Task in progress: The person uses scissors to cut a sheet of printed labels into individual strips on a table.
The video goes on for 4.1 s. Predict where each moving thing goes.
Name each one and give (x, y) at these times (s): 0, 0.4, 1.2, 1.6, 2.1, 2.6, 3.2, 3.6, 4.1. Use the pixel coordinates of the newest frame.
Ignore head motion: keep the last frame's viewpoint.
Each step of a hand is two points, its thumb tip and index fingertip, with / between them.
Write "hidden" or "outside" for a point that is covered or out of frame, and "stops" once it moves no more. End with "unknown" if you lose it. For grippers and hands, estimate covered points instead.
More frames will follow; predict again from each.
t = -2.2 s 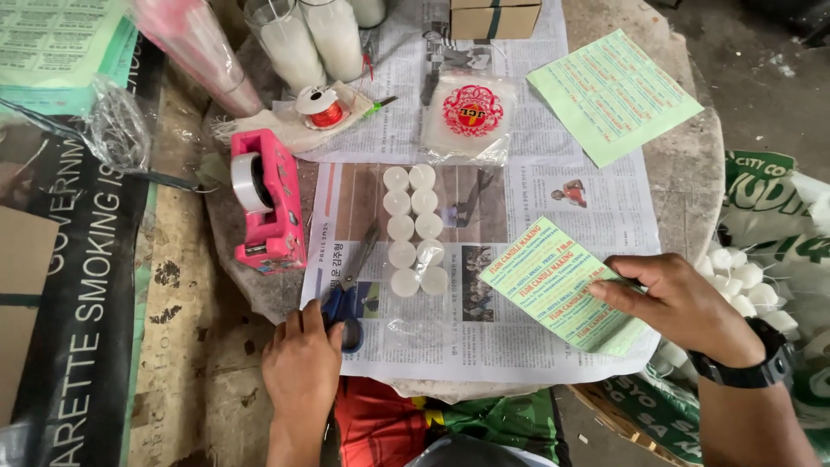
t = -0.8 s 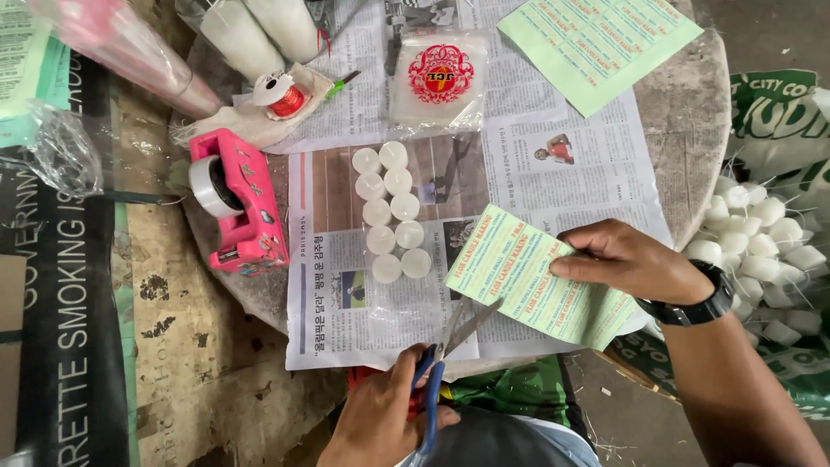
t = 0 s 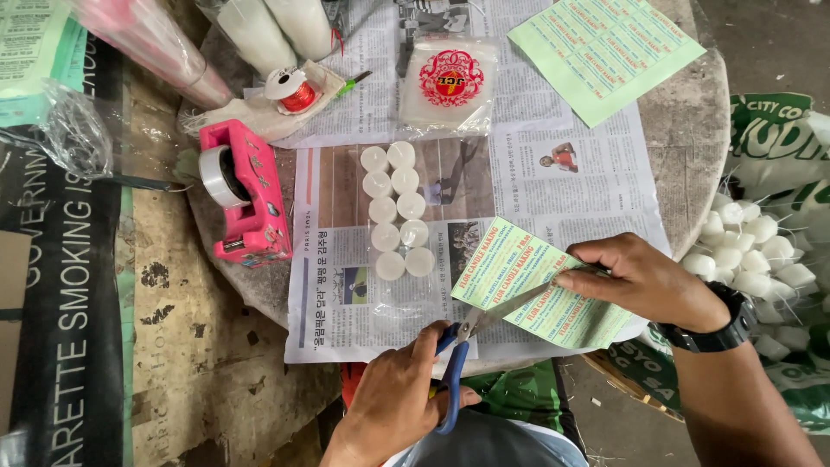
blue-handled scissors: (464, 333) (465, 332) (460, 330) (460, 330) (464, 331) (470, 324) (469, 322) (463, 318) (482, 328)
narrow green printed label sheet: (541, 285) (539, 285) (539, 284) (538, 283) (538, 285) (538, 286) (537, 285) (570, 275) (559, 267)
left hand: (477, 396)/(447, 327) (479, 396)/(450, 326) (471, 387)/(447, 330) (461, 380)/(444, 334) (474, 389)/(451, 339) (476, 376)/(455, 332) (464, 369)/(455, 338) (472, 378)/(451, 350) (490, 393)/(469, 332)
right hand: (560, 280)/(593, 292) (561, 280)/(593, 292) (561, 279)/(603, 286) (560, 278)/(605, 285) (558, 279)/(609, 282) (556, 282)/(597, 292) (553, 280)/(596, 288) (560, 254)/(610, 261) (554, 248)/(601, 258)

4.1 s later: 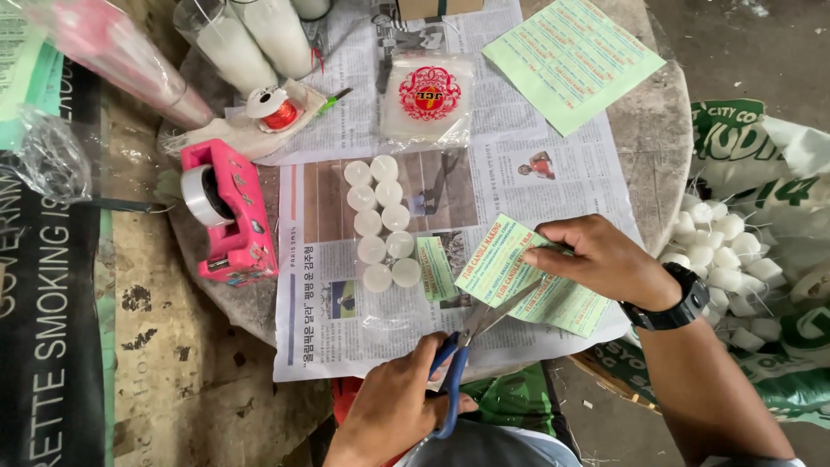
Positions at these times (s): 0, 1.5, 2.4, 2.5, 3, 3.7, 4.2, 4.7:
blue-handled scissors: (463, 340) (461, 333) (464, 324) (462, 321) (458, 291) (435, 319) (399, 320) (398, 319)
narrow green printed label sheet: (533, 276) (531, 282) (542, 297) (542, 298) (505, 342) (492, 343) (501, 340) (504, 339)
left hand: (473, 404)/(451, 344) (457, 380)/(451, 348) (472, 374)/(452, 346) (472, 370)/(453, 344) (472, 332)/(444, 288) (447, 337)/(425, 303) (423, 337)/(399, 299) (423, 336)/(396, 297)
right hand: (527, 258)/(572, 265) (528, 264)/(571, 272) (510, 267)/(549, 276) (509, 266)/(554, 274) (480, 323)/(485, 323) (495, 347)/(474, 321) (506, 334)/(546, 329) (509, 329)/(540, 328)

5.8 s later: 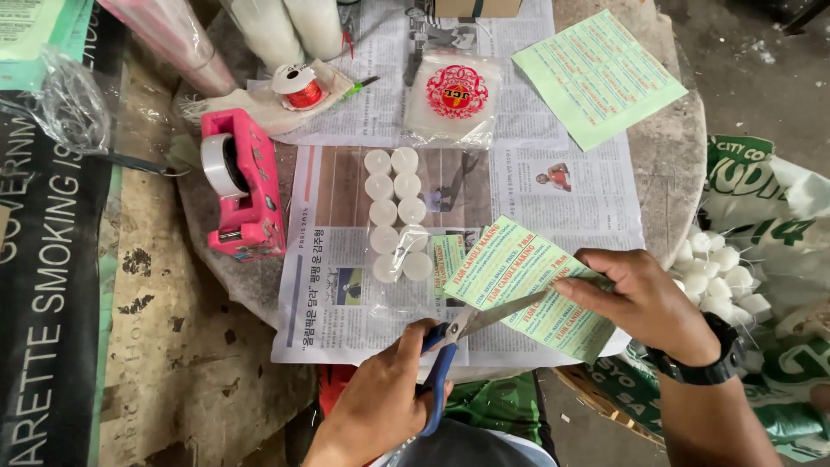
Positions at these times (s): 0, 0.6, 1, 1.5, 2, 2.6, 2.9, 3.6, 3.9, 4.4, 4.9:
blue-handled scissors: (451, 333) (451, 328) (452, 326) (450, 325) (456, 324) (462, 320) (462, 319) (442, 323) (459, 339) (471, 329) (473, 329)
narrow green printed label sheet: (532, 288) (532, 290) (530, 288) (531, 288) (530, 287) (531, 290) (543, 298) (555, 276) (551, 268) (543, 280) (543, 281)
left hand: (447, 384)/(436, 327) (448, 378)/(437, 323) (449, 376)/(440, 324) (445, 373)/(435, 328) (453, 375)/(439, 334) (464, 368)/(448, 324) (463, 368)/(446, 328) (452, 373)/(435, 343) (460, 399)/(447, 346) (476, 388)/(459, 334) (477, 391)/(462, 334)
right hand: (561, 288)/(617, 295) (564, 290)/(623, 294) (562, 288)/(620, 292) (562, 287)/(618, 291) (561, 288)/(619, 292) (559, 290)/(617, 294) (556, 288)/(615, 292) (566, 264)/(619, 275) (564, 258)/(619, 275) (554, 274)/(608, 280) (554, 270)/(607, 280)

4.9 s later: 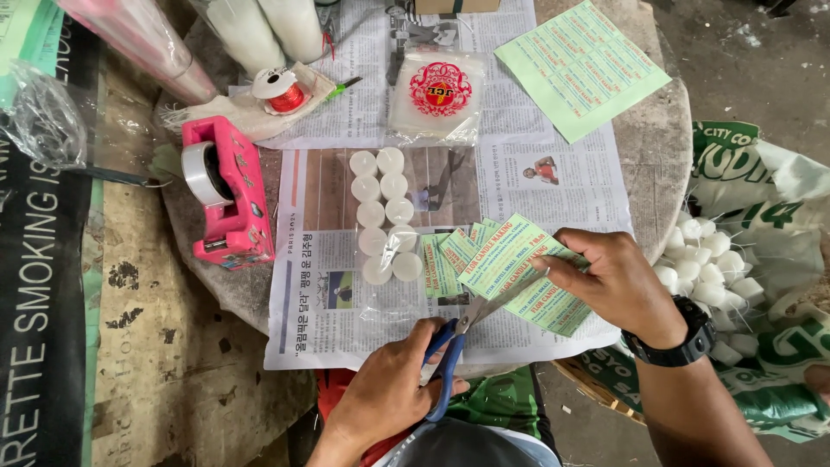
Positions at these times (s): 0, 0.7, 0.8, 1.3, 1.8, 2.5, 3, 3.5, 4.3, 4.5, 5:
blue-handled scissors: (462, 326) (458, 325) (458, 325) (462, 319) (463, 318) (453, 294) (431, 322) (404, 319) (457, 329) (464, 322) (467, 318)
narrow green printed label sheet: (529, 275) (528, 274) (529, 274) (519, 285) (519, 284) (499, 350) (492, 346) (482, 322) (537, 254) stops
left hand: (468, 388)/(451, 331) (460, 379)/(445, 332) (459, 378)/(445, 332) (465, 375)/(445, 333) (461, 371)/(446, 329) (466, 340)/(442, 293) (453, 348)/(432, 308) (430, 335)/(402, 294) (467, 385)/(446, 321) (475, 381)/(455, 318) (479, 377)/(454, 311)
right hand: (539, 263)/(591, 271) (540, 263)/(592, 270) (540, 263)/(593, 269) (526, 273)/(574, 283) (523, 270)/(577, 274) (476, 328)/(505, 327) (548, 315)/(484, 283) (508, 319)/(490, 297) (566, 286)/(560, 267) (567, 292)/(560, 271) (567, 287)/(555, 273)

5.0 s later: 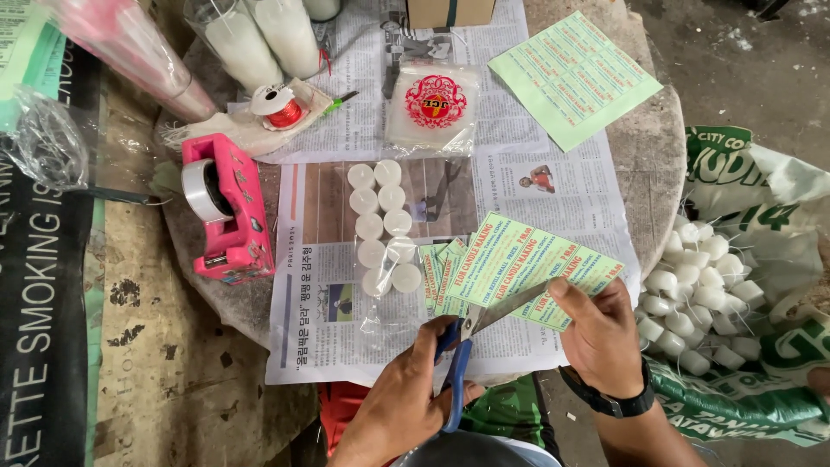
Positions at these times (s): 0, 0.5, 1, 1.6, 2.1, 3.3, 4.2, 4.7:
blue-handled scissors: (466, 330) (466, 329) (465, 330) (468, 326) (466, 323) (428, 316) (459, 339) (467, 341)
narrow green printed label sheet: (532, 270) (536, 269) (534, 273) (525, 280) (532, 281) (468, 341) (551, 259) (536, 260)
left hand: (478, 389)/(453, 322) (477, 387)/(456, 325) (474, 381)/(458, 330) (477, 382)/(461, 337) (472, 373)/(457, 336) (448, 337)/(419, 301) (462, 387)/(449, 334) (471, 391)/(458, 334)
right hand: (564, 296)/(552, 283) (554, 287)/(585, 318) (552, 289)/(556, 304) (537, 289)/(574, 323) (531, 282)/(554, 313) (467, 343)/(456, 313) (548, 282)/(547, 248) (548, 286)/(541, 277)

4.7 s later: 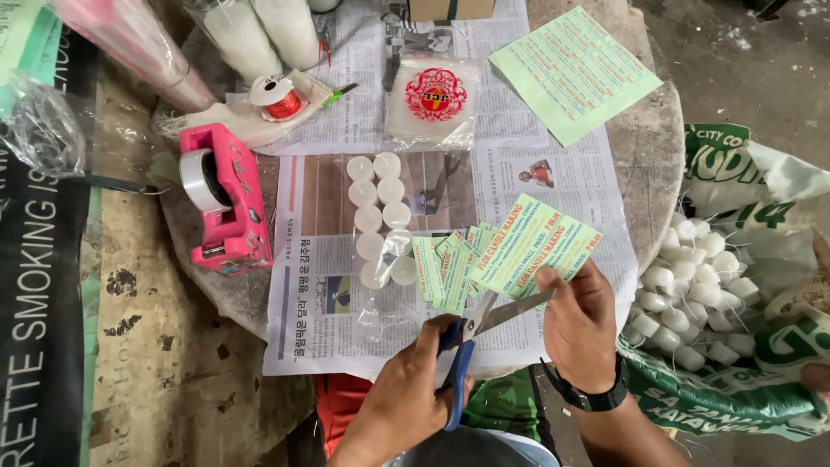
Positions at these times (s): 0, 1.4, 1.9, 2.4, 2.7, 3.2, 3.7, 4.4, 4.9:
blue-handled scissors: (467, 331) (467, 325) (470, 320) (469, 317) (459, 325) (335, 331) (295, 243) (307, 241) (307, 241)
narrow green printed label sheet: (537, 249) (518, 262) (506, 274) (517, 268) (505, 258) (488, 249) stops
pile of cut green label strips: (449, 267) (449, 267) (449, 267) (449, 267) (449, 267) (449, 267) (449, 267) (449, 267) (486, 265)
left hand: (471, 380)/(458, 324) (469, 368)/(457, 325) (478, 367)/(463, 320) (474, 360)/(461, 328) (468, 370)/(463, 350) (358, 374)/(340, 339) (287, 278)/(277, 249) (366, 315)/(323, 284) (373, 312)/(371, 294)
right hand: (549, 275)/(542, 266) (524, 281)/(520, 246) (510, 288)/(502, 253) (504, 277)/(495, 256) (499, 264)/(527, 276) (500, 255)/(507, 227) (491, 280)/(502, 256) (510, 283)/(517, 247) (467, 305)/(457, 275)

